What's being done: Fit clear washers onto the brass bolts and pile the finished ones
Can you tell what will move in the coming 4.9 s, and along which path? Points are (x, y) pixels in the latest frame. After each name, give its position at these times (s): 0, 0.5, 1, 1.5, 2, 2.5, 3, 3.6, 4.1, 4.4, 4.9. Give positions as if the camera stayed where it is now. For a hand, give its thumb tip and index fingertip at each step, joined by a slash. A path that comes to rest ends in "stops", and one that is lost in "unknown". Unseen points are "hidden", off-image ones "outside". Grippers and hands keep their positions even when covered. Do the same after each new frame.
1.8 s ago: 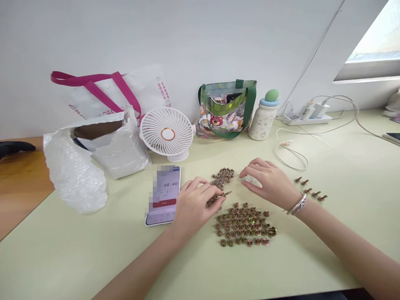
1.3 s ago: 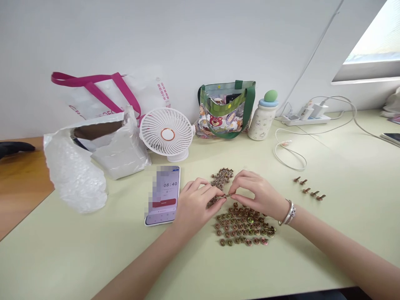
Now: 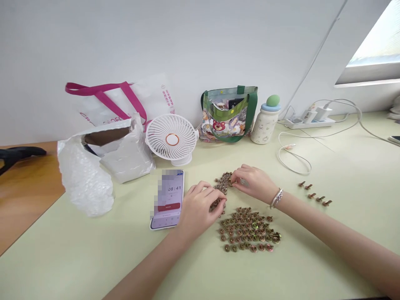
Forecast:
brass bolt: (230, 182) (230, 200) (229, 204) (229, 203) (230, 203) (231, 202) (229, 199) (231, 200) (255, 201) (256, 209) hidden
clear washer: hidden hidden hidden hidden hidden hidden (244, 181) (234, 199) (255, 201) (256, 209) hidden
left hand: (222, 199)/(223, 202) (228, 202)/(228, 197) (225, 202)/(224, 202) (227, 203)/(225, 203) (229, 204)/(222, 203) (229, 205)/(223, 203) (227, 202)/(222, 202) (229, 203)/(224, 201) (225, 202)/(224, 206) stops
right hand: (235, 184)/(234, 184) (237, 199)/(235, 200) (232, 212)/(235, 205) (233, 204)/(233, 204) (233, 204)/(233, 202) (233, 204)/(232, 202) (247, 183)/(247, 182) (237, 199)/(237, 199) (259, 194)/(261, 199) (260, 201)/(261, 206) (238, 178)/(237, 177)

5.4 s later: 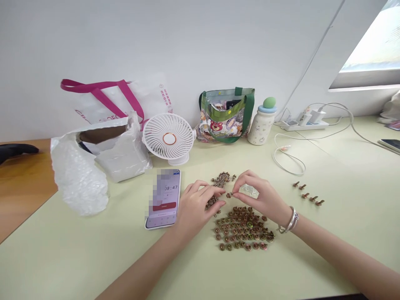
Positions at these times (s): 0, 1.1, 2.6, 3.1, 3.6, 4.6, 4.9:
brass bolt: (229, 195) (227, 202) (226, 201) (225, 200) (228, 199) (253, 204) hidden
clear washer: hidden hidden hidden (236, 191) (230, 198) (253, 204) hidden
left hand: (224, 202)/(224, 195) (223, 202)/(222, 201) stops
right hand: (236, 193)/(235, 194) (230, 205)/(232, 203) (230, 204)/(228, 202) (238, 191)/(238, 190) (234, 199)/(232, 198) (254, 199)/(257, 202) (233, 179)/(233, 177)

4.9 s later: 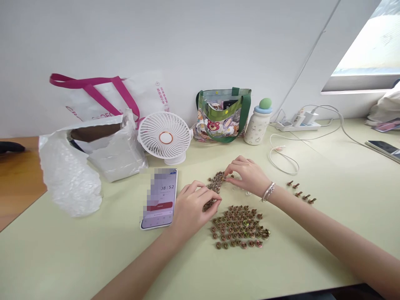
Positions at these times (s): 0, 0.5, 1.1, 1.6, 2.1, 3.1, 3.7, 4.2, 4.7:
brass bolt: (224, 178) (225, 192) (222, 200) (222, 199) (223, 199) (253, 203) hidden hidden hidden
brass bolt: (231, 177) (231, 177) (231, 177) (231, 177) (231, 177) (231, 177) (230, 177) (232, 196) (225, 201)
clear washer: hidden hidden hidden (236, 181) (226, 198) (253, 203) hidden hidden hidden
left hand: (216, 199)/(218, 202) (220, 201)/(219, 193) (220, 201)/(216, 201) (218, 200)/(217, 200) (221, 201)/(217, 200) (218, 201)/(218, 204) (217, 201)/(217, 204) (220, 203)/(222, 200) (224, 204)/(224, 197)
right hand: (229, 178)/(228, 177) (230, 192)/(230, 193) (226, 201)/(225, 201) (240, 185)/(237, 184) (229, 199)/(228, 198) (251, 201)/(254, 206) (231, 177)/(232, 177) (237, 197)/(230, 197) (231, 203)/(229, 203)

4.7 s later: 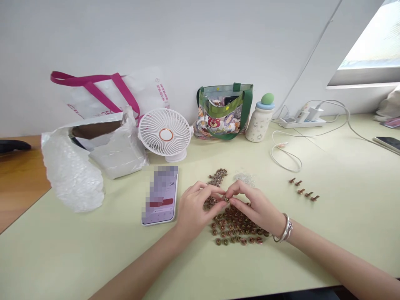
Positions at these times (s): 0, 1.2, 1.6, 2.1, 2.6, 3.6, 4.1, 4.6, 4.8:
left hand: (225, 202)/(225, 195) (225, 203)/(223, 199) (227, 203)/(220, 201) (227, 204)/(220, 203) (226, 202)/(220, 201) (227, 205)/(221, 202) stops
right hand: (231, 200)/(229, 200) (230, 204)/(230, 204) (233, 200)/(230, 201) (230, 204)/(229, 202) (231, 204)/(228, 199) (233, 203)/(232, 202) (234, 202)/(234, 202) (233, 204)/(237, 207) (234, 202)/(234, 203)

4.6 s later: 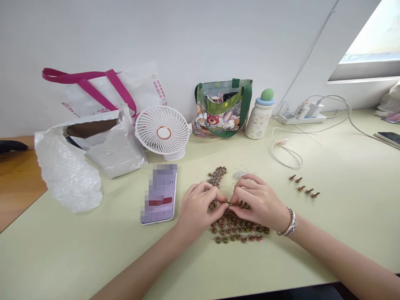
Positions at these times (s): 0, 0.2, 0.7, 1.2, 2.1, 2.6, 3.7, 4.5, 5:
brass bolt: (229, 203) (228, 201) (224, 197) (226, 195) (227, 200) (226, 202) hidden hidden hidden
clear washer: hidden hidden (239, 187) (230, 194) (227, 200) (226, 202) hidden hidden hidden
left hand: (225, 204)/(221, 203) (224, 204)/(220, 203) (218, 199)/(216, 199) (223, 198)/(218, 198) (217, 196)/(218, 201) (216, 197)/(217, 196) (228, 203)/(222, 199) (226, 202)/(218, 200) (228, 205)/(222, 204)
right hand: (233, 202)/(236, 205) (234, 200)/(234, 201) (241, 189)/(241, 190) (234, 195)/(231, 191) (232, 197)/(228, 198) (234, 192)/(231, 194) (229, 200)/(230, 200) (230, 200)/(228, 199) (235, 200)/(230, 203)

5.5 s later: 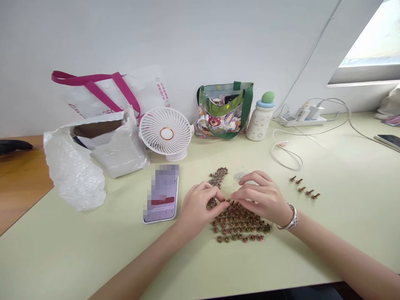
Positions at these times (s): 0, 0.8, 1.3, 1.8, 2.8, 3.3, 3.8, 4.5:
brass bolt: (229, 200) (227, 197) (225, 200) (222, 204) stops
left hand: (228, 203)/(223, 203) (226, 200)/(222, 199) (217, 207)/(218, 202) (217, 205)/(216, 202) (221, 195)/(221, 195) stops
right hand: (237, 197)/(234, 199) (232, 198)/(230, 196) (228, 200)/(226, 201) (226, 201)/(225, 203) (231, 196)/(229, 194) stops

